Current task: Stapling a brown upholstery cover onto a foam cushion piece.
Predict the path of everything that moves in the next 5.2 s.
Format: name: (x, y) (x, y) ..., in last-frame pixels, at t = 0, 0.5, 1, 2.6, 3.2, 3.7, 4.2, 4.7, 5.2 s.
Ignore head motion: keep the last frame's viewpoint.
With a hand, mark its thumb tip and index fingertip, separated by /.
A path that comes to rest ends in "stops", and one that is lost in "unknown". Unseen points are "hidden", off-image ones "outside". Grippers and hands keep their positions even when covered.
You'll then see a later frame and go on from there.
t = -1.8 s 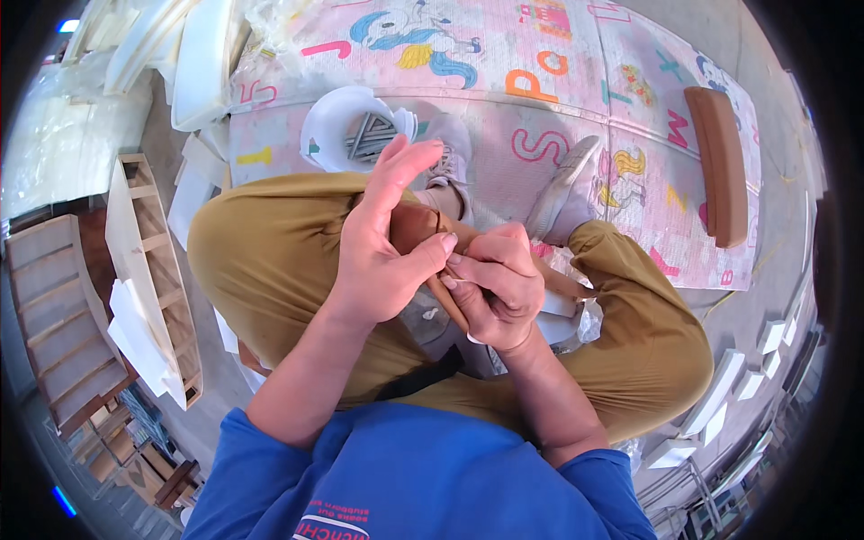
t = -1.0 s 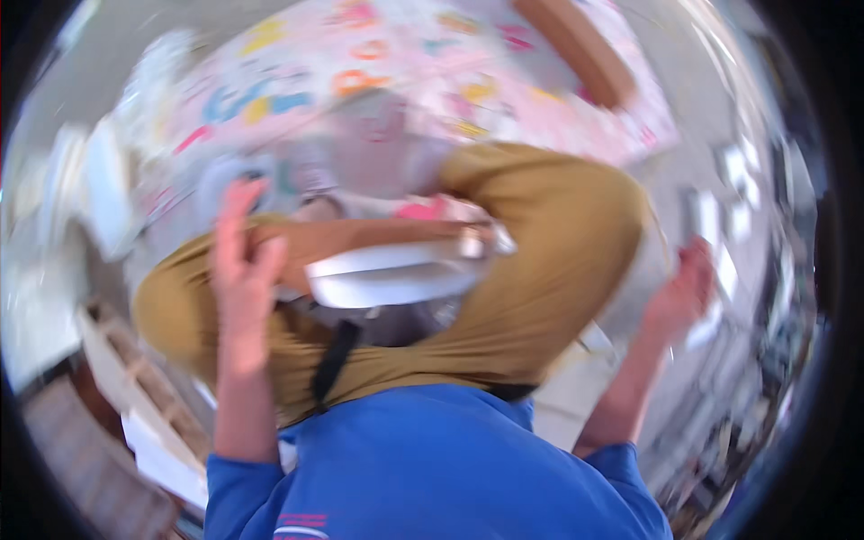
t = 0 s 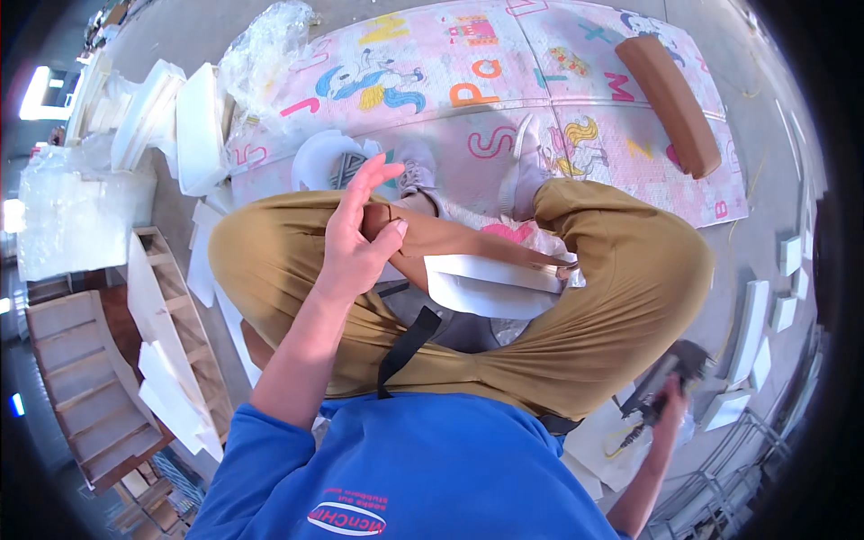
foam cushion piece with loose brown cover: (470, 259) (423, 255) (411, 252) (428, 263) (450, 262) (459, 254) (474, 252) (519, 231) (494, 295)
grey pneumatic staple gun: (675, 375) (528, 293) (500, 288) (498, 266) (712, 286) (657, 367) hidden hidden hidden
left hand: (392, 228)/(375, 157) (406, 243)/(384, 172) (405, 245)/(377, 170) (415, 220)/(386, 153) (413, 227)/(389, 160) (514, 289)/(521, 255) (479, 251)/(482, 222) (408, 267)/(413, 214) (418, 296)/(449, 256)
right hand: (669, 374)/(663, 381) (515, 362)/(516, 335) (486, 345)/(486, 316) (486, 317)/(477, 283) (689, 339)/(692, 290) (646, 359)/(646, 359) (690, 335)/(699, 324) (651, 254)/(653, 160) (572, 314)/(594, 241)

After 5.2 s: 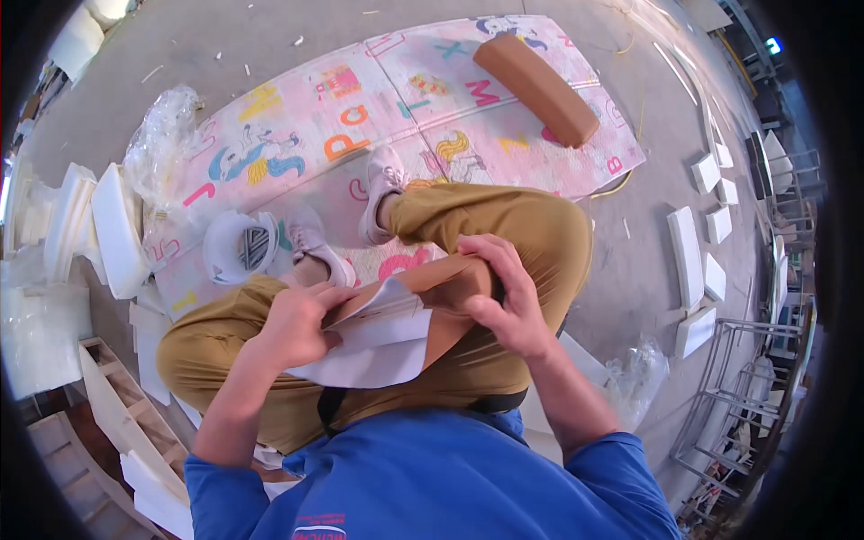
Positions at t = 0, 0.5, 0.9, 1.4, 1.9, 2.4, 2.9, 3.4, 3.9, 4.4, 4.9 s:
foam cushion piece with loose brown cover: (394, 317) (405, 285) (397, 319) (396, 310) (353, 298) (351, 305) (349, 308) (350, 299) (349, 307) stops
left hand: (335, 338)/(350, 296) (350, 303)/(363, 265) (436, 272)/(433, 234) (412, 261)/(414, 251) (464, 229)/(463, 224) (449, 232)/(445, 230) (456, 251)/(456, 245) (448, 290)/(453, 274) (449, 297)/(453, 273) (458, 316)/(466, 298) (450, 295)/(448, 292)
right hand: (463, 312)/(466, 243) (484, 242)/(480, 216) (458, 267)/(459, 236) (453, 268)/(451, 241) (492, 235)/(480, 215) (477, 234)/(464, 221) (473, 264)/(461, 239) (465, 273)/(453, 251) (464, 334)/(471, 304) (484, 298)/(476, 306) (478, 276)/(478, 291)

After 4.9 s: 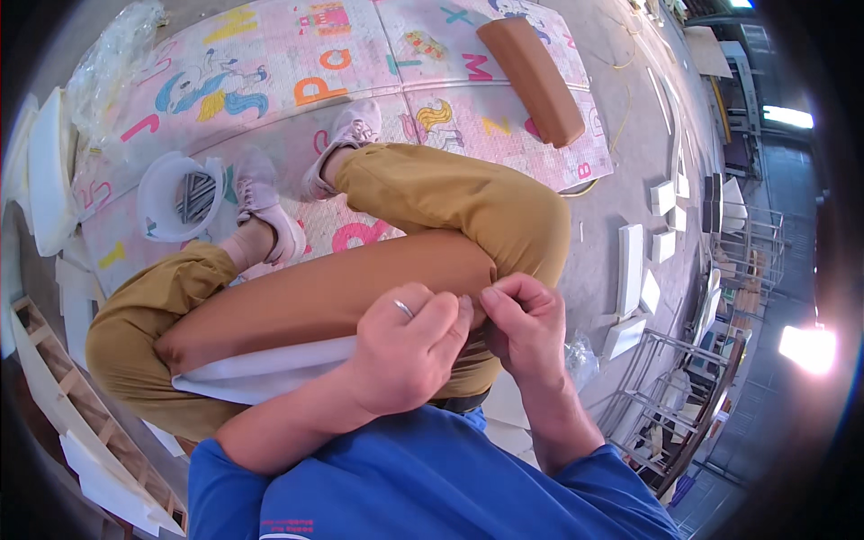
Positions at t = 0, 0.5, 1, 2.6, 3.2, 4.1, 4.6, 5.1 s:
foam cushion piece with loose brown cover: (327, 308) (340, 303) (345, 313) (338, 326) (346, 323) (379, 307) (364, 312) (342, 311)
grey pneumatic staple gun: hidden hidden hidden hidden (507, 314) (496, 310) (579, 356) (557, 350)
left hand: (457, 309)/(457, 307) (458, 336)/(461, 323) (405, 228)/(391, 260) (431, 327)/(454, 311) (431, 327)/(456, 306) (446, 320)/(466, 300) (477, 311)/(481, 306) (483, 333)/(486, 314)
right hand: (484, 288)/(479, 303) (472, 308)/(479, 331) (463, 321)/(476, 339) (485, 340)/(487, 329) (510, 319)/(517, 309) (478, 288)/(464, 290) (558, 363)/(559, 363) (532, 397)/(537, 376)

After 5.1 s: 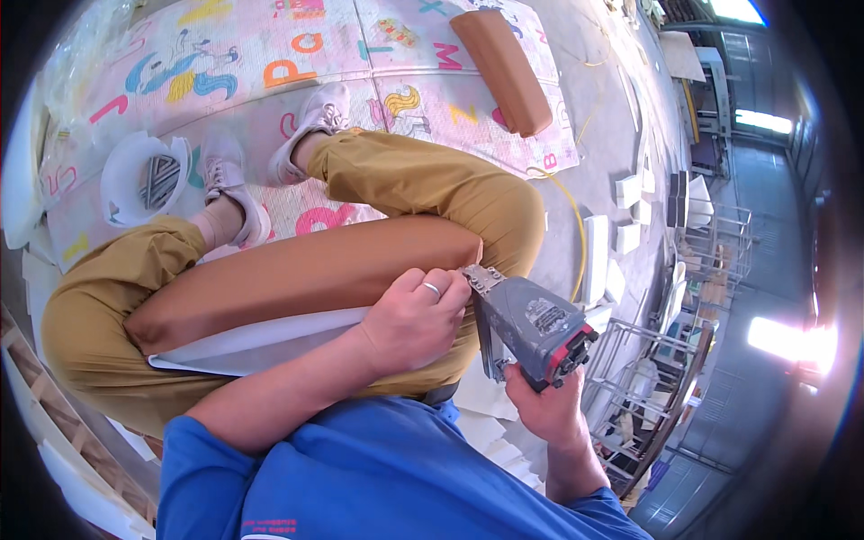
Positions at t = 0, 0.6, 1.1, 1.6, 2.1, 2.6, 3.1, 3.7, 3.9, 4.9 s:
foam cushion piece with loose brown cover: (308, 290) (295, 291) (294, 291) (279, 294) (284, 291) (308, 294) (301, 300) (261, 272) (274, 285) (270, 291)
grey pneumatic staple gun: (529, 327) (524, 306) (563, 322) (480, 348) (489, 355) hidden hidden hidden hidden hidden
left hand: (453, 310)/(456, 290) (457, 300)/(455, 292) (454, 299)/(455, 286) (389, 267)/(413, 230) (379, 271)/(409, 243) (291, 256)/(301, 237) (276, 272)/(278, 254) (313, 327)/(295, 304) (338, 363)/(323, 340) (336, 391)/(319, 394)
right hand: (507, 375)/(511, 354) (504, 353)/(508, 337) (531, 351)/(537, 346) (464, 309)/(475, 301) (502, 269)/(511, 253) (381, 249)/(373, 230) (345, 252)/(329, 244) (369, 313)/(342, 282) (401, 339)/(368, 305) (361, 378)/(313, 339)

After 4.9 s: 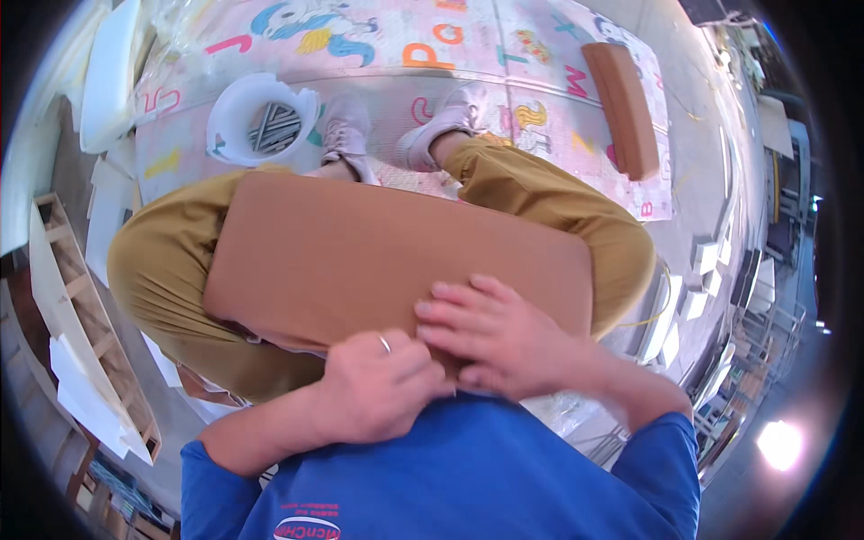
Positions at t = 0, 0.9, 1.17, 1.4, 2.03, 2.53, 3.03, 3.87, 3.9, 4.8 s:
foam cushion piece with loose brown cover: (398, 270) (424, 302) (431, 287) (433, 281) (483, 309) (461, 317) (419, 299) (394, 288) (396, 289) (402, 308)
grey pneumatic staple gun: hidden hidden hidden hidden hidden (522, 360) (644, 407) (547, 375) stops
left hand: (439, 386)/(423, 385) (437, 256)/(432, 244) (441, 301)/(447, 279) (424, 314)/(441, 308) (407, 342)/(433, 331) (431, 336)/(448, 320) (443, 340)/(448, 340) (440, 360)/(443, 349) (439, 359)/(443, 349) (389, 353)/(411, 339)
right hand: (461, 378)/(427, 329) (482, 257)/(480, 237) (489, 281)/(487, 266) (490, 309)/(483, 294) (558, 340)/(557, 338) (471, 358)/(475, 337) (626, 425)/(633, 403) (501, 436)/(510, 410) (501, 434)/(510, 408) (507, 416)/(511, 391)

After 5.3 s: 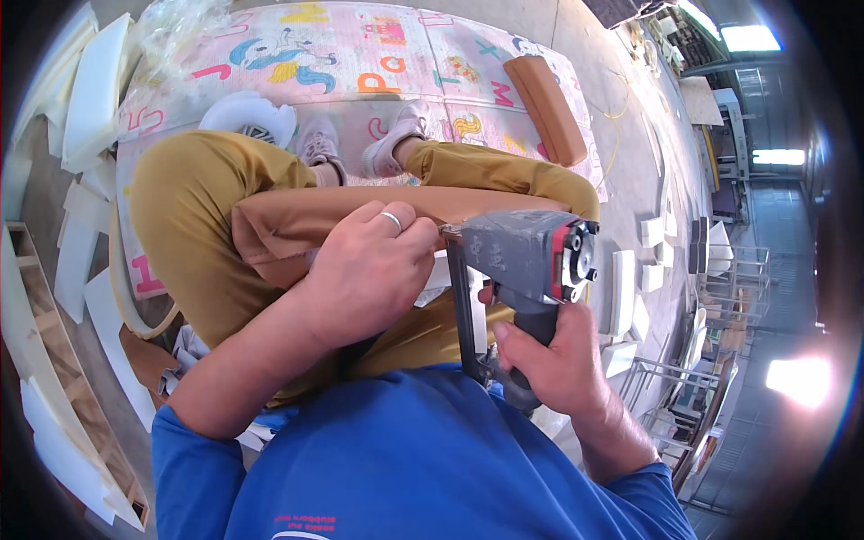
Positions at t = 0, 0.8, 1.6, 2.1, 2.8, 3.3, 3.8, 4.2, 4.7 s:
foam cushion piece with loose brown cover: (398, 216) (435, 223) (437, 208) (437, 219) (407, 227) (389, 234) (383, 243) (394, 230) (414, 215)
grey pneumatic staple gun: (516, 270) (612, 266) (606, 253) (588, 290) (564, 275) (560, 267) (564, 262) (610, 256) (593, 245)
left hand: (417, 259)/(419, 252) (402, 243)/(409, 225) (505, 204)/(521, 190) (516, 254)/(528, 241) (499, 244)/(504, 239) (486, 275)/(489, 246) (485, 287)/(491, 251) (501, 260)/(508, 225) (520, 228)/(527, 206)
right hand: (495, 332)/(495, 303) (603, 294)/(601, 265) (596, 285)/(590, 257) (571, 334)/(572, 317) (544, 312)/(543, 300) (544, 314)/(540, 292) (546, 307)/(540, 287) (590, 288)/(589, 261) (580, 280)/(576, 254)

